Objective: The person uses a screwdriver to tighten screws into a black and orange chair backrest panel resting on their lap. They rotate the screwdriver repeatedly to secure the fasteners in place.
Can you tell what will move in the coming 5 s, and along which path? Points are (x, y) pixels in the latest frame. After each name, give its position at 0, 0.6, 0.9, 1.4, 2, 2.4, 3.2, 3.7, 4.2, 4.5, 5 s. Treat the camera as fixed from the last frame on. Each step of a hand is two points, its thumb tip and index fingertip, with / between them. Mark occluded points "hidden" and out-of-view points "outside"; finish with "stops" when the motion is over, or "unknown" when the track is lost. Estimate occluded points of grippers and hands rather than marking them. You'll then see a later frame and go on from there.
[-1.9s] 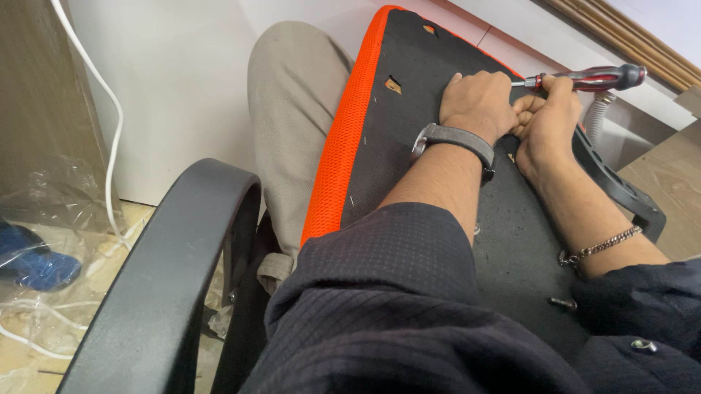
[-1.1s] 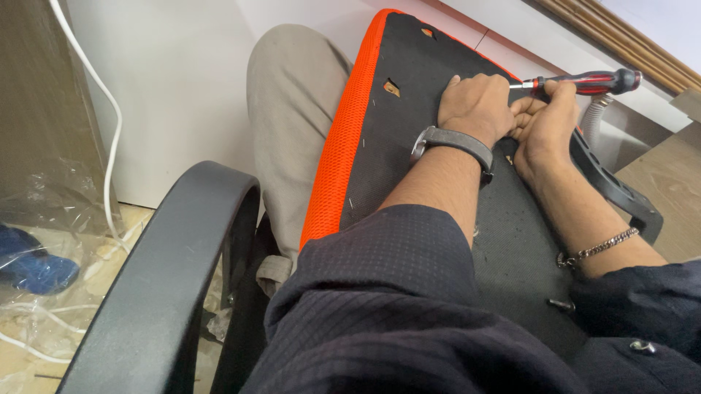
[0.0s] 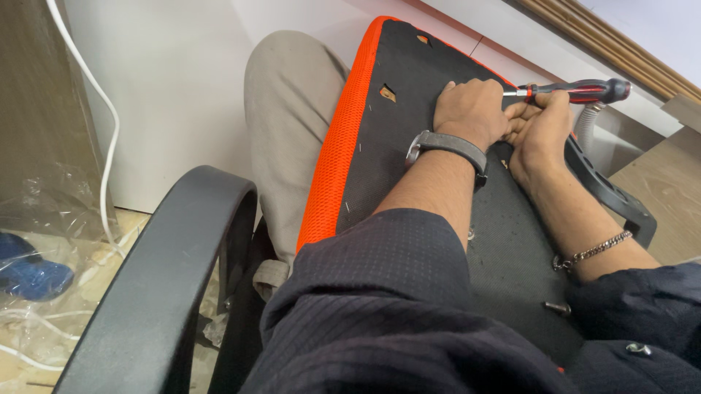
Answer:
right hand: (546, 92)/(521, 93) (544, 94)/(522, 98) (541, 91)/(531, 95) (545, 90)/(529, 95) (545, 92)/(521, 98) (546, 91)/(524, 97) (545, 84)/(535, 95) (547, 85)/(536, 94) (545, 82)/(533, 94) (547, 91)/(522, 94) (555, 90)/(526, 95)

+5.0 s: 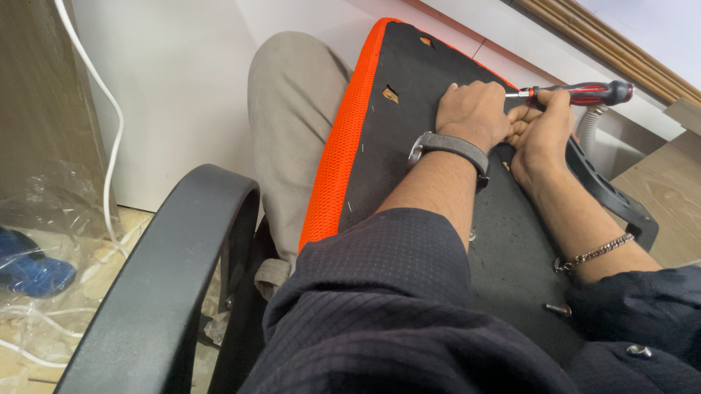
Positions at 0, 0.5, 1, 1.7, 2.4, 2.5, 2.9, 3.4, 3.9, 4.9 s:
right hand: (557, 92)/(528, 97) (549, 87)/(528, 97) (545, 88)/(534, 97) (542, 89)/(524, 98) (548, 93)/(520, 97) (548, 93)/(523, 99) (544, 91)/(525, 95) (544, 83)/(529, 99) (542, 84)/(530, 95) (543, 95)/(518, 103)

